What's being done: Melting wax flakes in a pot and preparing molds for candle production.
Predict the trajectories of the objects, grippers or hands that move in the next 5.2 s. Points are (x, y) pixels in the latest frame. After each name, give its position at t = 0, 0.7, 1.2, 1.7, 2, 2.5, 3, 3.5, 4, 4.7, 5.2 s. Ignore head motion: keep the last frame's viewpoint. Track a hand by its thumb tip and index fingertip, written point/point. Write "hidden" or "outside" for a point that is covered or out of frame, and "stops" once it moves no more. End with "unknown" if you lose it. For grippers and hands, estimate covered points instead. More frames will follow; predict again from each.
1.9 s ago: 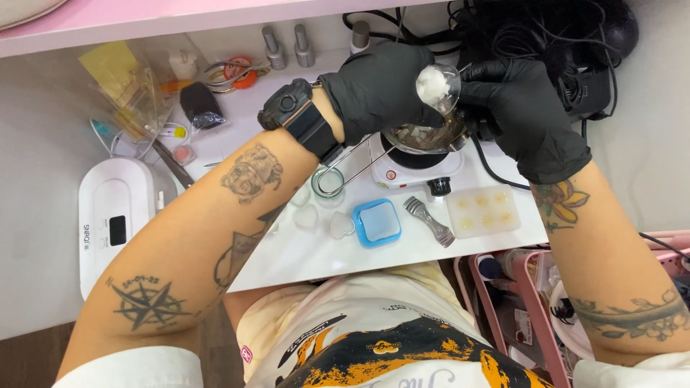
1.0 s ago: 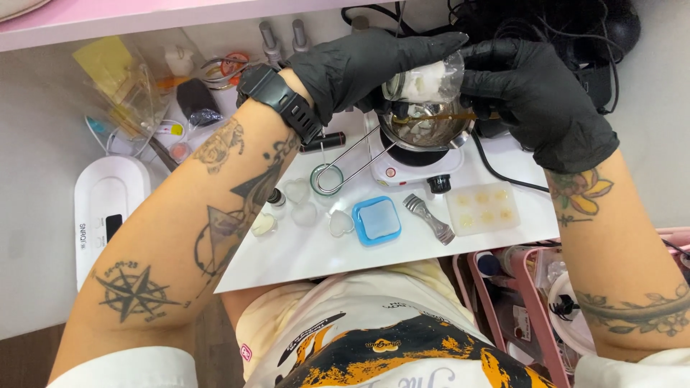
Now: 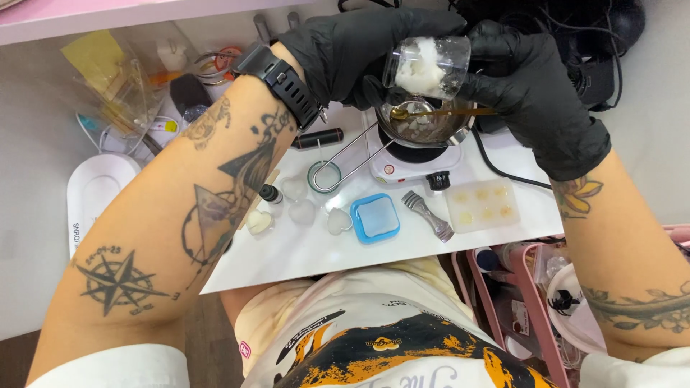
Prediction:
clear plastic cup: (428, 67) (420, 64) (423, 58) (398, 60) (385, 61) (387, 65) (385, 62) (384, 64) (389, 60) (394, 83) (397, 76)
long gold spoon: (442, 112) (442, 112) (442, 112) (442, 112) (437, 127) (435, 120) (459, 102) (464, 77) (447, 72) (443, 83) (441, 73)
left hand: (448, 19)/(445, 57) (443, 19)/(434, 62) (444, 12)/(444, 47) (411, 20)/(395, 76) (389, 20)/(406, 39) (393, 19)/(409, 54) (376, 19)/(398, 32) (374, 21)/(384, 67) (373, 17)/(385, 58) (385, 38)/(387, 74) (386, 32)/(394, 59)
right hand: (452, 87)/(449, 55) (459, 80)/(466, 59) (439, 75)/(433, 46) (490, 77)/(494, 62) (469, 113)/(480, 87) (447, 144)/(461, 120) (497, 117)/(494, 100) (505, 109)/(506, 93) (490, 112)/(479, 74) (504, 111)/(484, 85) (496, 96)/(486, 73)

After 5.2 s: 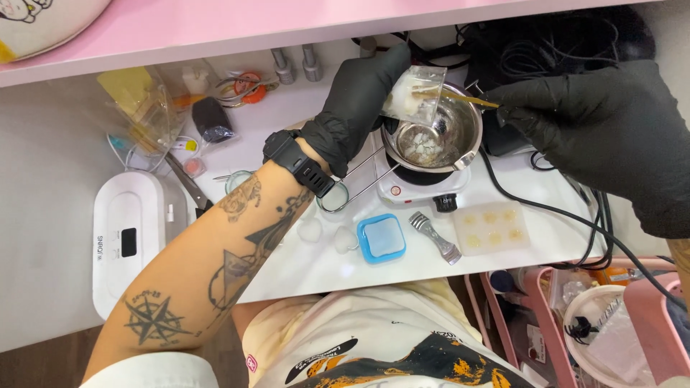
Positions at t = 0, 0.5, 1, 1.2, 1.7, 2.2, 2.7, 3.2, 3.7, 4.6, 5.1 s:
clear plastic cup: (415, 95) (416, 93) (422, 91) (432, 92) (418, 85) (404, 88) (403, 93) (402, 98) (315, 104) (283, 126) (304, 129)
long gold spoon: (461, 98) (453, 102) (452, 105) (457, 106) (454, 103) (484, 115) (483, 136) (489, 143) (498, 138) (502, 144) (498, 149)
left hand: (406, 54)/(413, 79) (406, 75)/(409, 74) (410, 65)/(414, 67) (422, 66)/(428, 57) (405, 45)/(418, 67) (391, 50)/(399, 81) (388, 55)/(392, 89) (389, 68)/(390, 95) (297, 108)/(328, 97) (295, 155)/(289, 111) (297, 156)/(303, 119)
right hand: (514, 119)/(504, 96) (493, 132)/(482, 101) (476, 125)/(473, 104) (482, 120)/(477, 100) (487, 111)/(476, 112) (519, 126)/(512, 119) (516, 148)/(511, 129) (513, 152)/(524, 138) (536, 150)/(537, 150) (542, 157)/(541, 159) (539, 161)/(536, 159)

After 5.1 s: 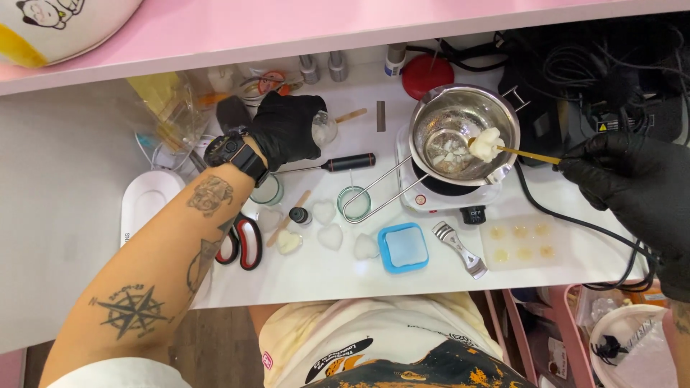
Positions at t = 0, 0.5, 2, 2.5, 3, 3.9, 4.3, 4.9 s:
long gold spoon: (525, 154) (512, 149) (498, 144) (488, 148) (488, 151) (535, 152) (523, 145) (522, 141)
left hand: (314, 155)/(321, 117) (318, 136)/(321, 90) (478, 137)/(496, 110) (445, 135)/(463, 121) (446, 135)/(455, 123) (394, 113)/(391, 104) (328, 151)/(318, 92) (338, 142)/(331, 82)
right hand: (570, 169)/(567, 166) (554, 167)/(556, 157) (526, 161)/(515, 157) (512, 160)/(520, 148) (520, 167)/(521, 150) (565, 170)/(578, 162) (563, 169)/(568, 164) (566, 175)/(570, 166)

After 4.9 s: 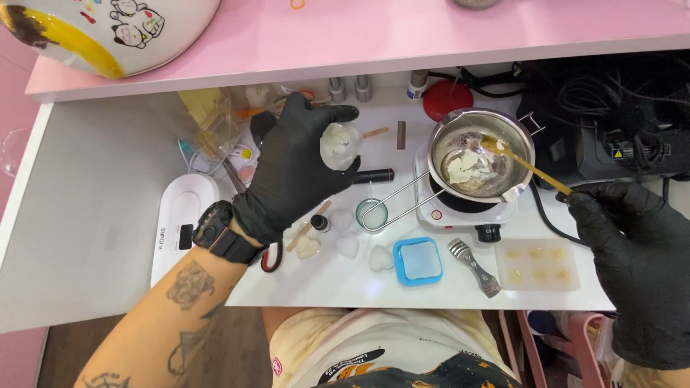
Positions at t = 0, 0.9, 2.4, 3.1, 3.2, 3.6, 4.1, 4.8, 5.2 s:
clear plastic cup: (341, 145) (527, 182) (473, 131) (480, 135) (480, 136) (482, 140) (474, 136) (478, 138) (486, 140)
long gold spoon: (534, 170) (605, 128) (490, 127) (493, 136) (493, 141) (497, 142) (512, 150) (493, 148) (515, 142)
left hand: (354, 164)/(351, 110) (540, 215)/(537, 150) (475, 151)/(497, 103) (470, 151)/(505, 112) (470, 149)/(503, 109) (458, 140)/(512, 114) (454, 124)/(492, 105) (457, 155)/(506, 103) (475, 158)/(515, 106)
right hand: (578, 206)/(582, 196) (560, 201)/(565, 178) (549, 154)/(523, 123) (552, 150)/(523, 124) (553, 162)/(522, 137) (543, 153)/(526, 132) (575, 178)/(540, 153) (508, 171)/(510, 164) (542, 180)/(541, 154)

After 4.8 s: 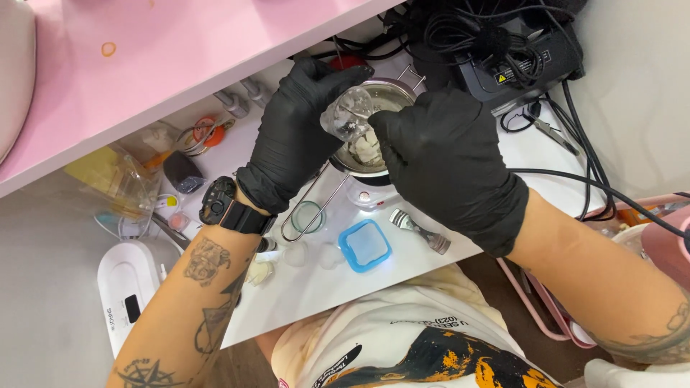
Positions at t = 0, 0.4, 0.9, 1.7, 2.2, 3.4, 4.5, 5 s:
clear plastic cup: (347, 113) (347, 115) (344, 115) (349, 116) (345, 110) (362, 118) (348, 114) (355, 112)
long gold spoon: (364, 119) (368, 109) (364, 127) (373, 121) (361, 114) (388, 124) (368, 111) (383, 121)
left hand: (351, 133)/(362, 69) (362, 132)/(365, 71) (364, 133)/(361, 73) (351, 125)/(363, 66) (358, 120)/(359, 63) (345, 122)/(381, 74) (349, 123)/(364, 72) (340, 117)/(372, 68)
right hand: (388, 135)/(386, 128) (410, 135)/(393, 113) (431, 153)/(387, 122) (408, 147)/(396, 127) (408, 139)/(391, 119) (450, 148)/(414, 121) (423, 141)/(390, 115) (436, 141)/(412, 125)

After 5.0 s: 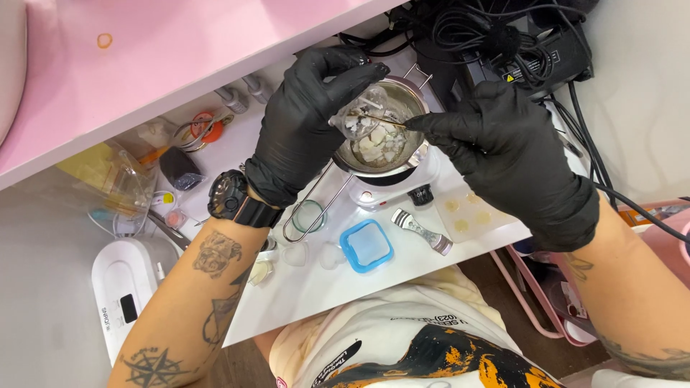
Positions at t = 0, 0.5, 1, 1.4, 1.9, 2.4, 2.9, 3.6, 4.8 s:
clear plastic cup: (359, 111) (362, 112) (342, 106) (311, 120) (320, 126) (300, 137) (312, 125) (325, 133) (336, 137)
long gold spoon: (388, 121) (374, 110) (407, 131) (430, 133) (376, 134) (318, 156) (348, 146) (390, 127) (360, 143)
left hand: (344, 116)/(378, 67) (348, 108)/(375, 67) (338, 115)/(353, 69) (341, 143)/(320, 84) (347, 142)/(323, 92) (334, 131)/(276, 106) (332, 124)/(296, 85) (338, 147)/(329, 94) (342, 159)/(355, 98)
right hand: (441, 142)/(417, 126) (428, 136)/(394, 110) (470, 154)/(433, 134) (460, 147)/(460, 136) (414, 144)/(423, 134) (349, 181)/(348, 167) (390, 163)/(376, 156) (446, 122)/(422, 126) (411, 180)/(383, 146)

